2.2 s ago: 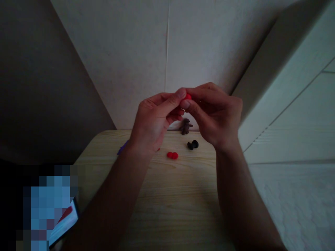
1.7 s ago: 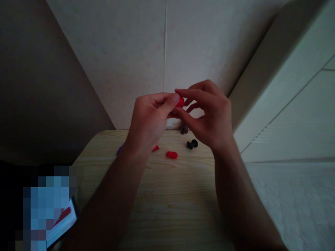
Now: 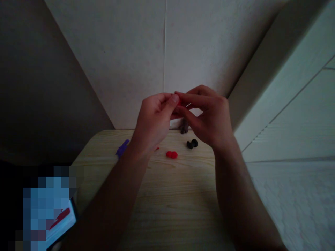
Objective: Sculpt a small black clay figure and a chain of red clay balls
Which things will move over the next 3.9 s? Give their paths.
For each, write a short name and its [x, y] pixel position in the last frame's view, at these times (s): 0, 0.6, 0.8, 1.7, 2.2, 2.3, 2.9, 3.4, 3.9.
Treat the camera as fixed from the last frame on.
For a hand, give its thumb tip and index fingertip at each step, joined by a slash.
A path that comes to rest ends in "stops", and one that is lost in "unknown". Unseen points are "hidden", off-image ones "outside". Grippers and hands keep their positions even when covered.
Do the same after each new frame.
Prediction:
small red clay ball: [178, 102] [181, 97] [179, 95] [179, 100] [180, 98] [179, 100] [181, 102] [184, 104] [185, 100]
left hand: [185, 91]/[185, 98] [186, 90]/[186, 95] [184, 90]/[186, 94] [184, 95]/[185, 97] [184, 95]/[182, 92] [182, 96]/[178, 90] [180, 99]/[174, 88] [185, 96]/[181, 96] [185, 95]/[184, 96]
right hand: [177, 105]/[171, 99] [180, 101]/[178, 96] [180, 100]/[172, 89] [177, 105]/[170, 98] [179, 105]/[176, 96] [179, 104]/[172, 95] [177, 105]/[173, 101] [178, 103]/[178, 102] [183, 99]/[177, 96]

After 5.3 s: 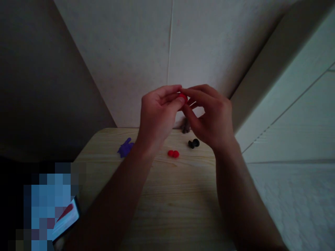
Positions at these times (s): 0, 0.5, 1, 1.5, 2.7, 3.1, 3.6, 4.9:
small red clay ball: [183, 98] [189, 104] [178, 160] [171, 166] [178, 156] [177, 153] [177, 153] [173, 160]
left hand: [185, 96]/[186, 88] [175, 103]/[179, 104] [158, 142]/[164, 148] [165, 152]/[169, 162] [178, 161]/[179, 155] [178, 157]/[177, 150] [177, 155]/[176, 151] [165, 149]/[166, 147]
right hand: [183, 104]/[175, 94] [186, 106]/[181, 102] [177, 148]/[176, 164] [172, 163]/[173, 171] [177, 158]/[178, 156] [178, 155]/[179, 152] [176, 155]/[176, 147] [171, 158]/[169, 160]

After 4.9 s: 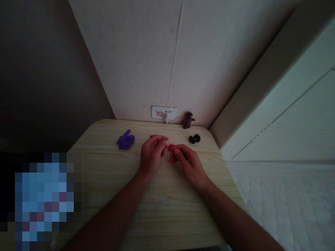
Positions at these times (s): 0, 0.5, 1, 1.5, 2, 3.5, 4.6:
small red clay ball: [174, 153] [177, 155] [177, 155] [179, 155] [177, 157] [178, 163] [172, 157]
right hand: [173, 150]/[170, 153] [175, 148]/[172, 155] [176, 148]/[174, 159] [172, 151]/[173, 159] [178, 148]/[177, 160] [176, 153]/[178, 168] [171, 155]/[168, 162]

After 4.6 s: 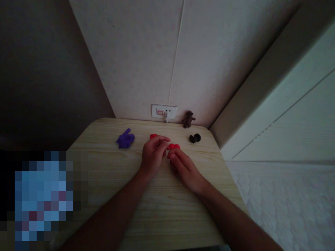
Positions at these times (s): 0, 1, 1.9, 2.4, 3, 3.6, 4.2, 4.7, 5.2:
right hand: [171, 155]/[168, 161] [174, 153]/[170, 160] [174, 159]/[174, 165] [173, 158]/[175, 166] [169, 154]/[172, 167] [166, 161]/[167, 161] [172, 159]/[172, 165] [172, 162]/[170, 162] [169, 156]/[170, 165]

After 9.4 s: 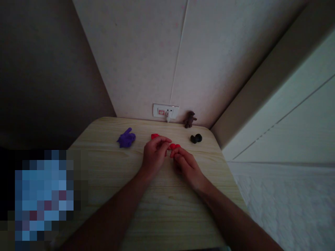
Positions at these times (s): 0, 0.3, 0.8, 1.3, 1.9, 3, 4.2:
small red clay ball: [175, 155] [173, 156] [174, 156] [175, 157] [172, 161] [176, 161] [181, 149]
right hand: [174, 153]/[171, 159] [172, 152]/[172, 163] [173, 152]/[170, 159] [167, 157]/[168, 160] [173, 152]/[172, 167] [177, 148]/[176, 159] [183, 145]/[176, 148]

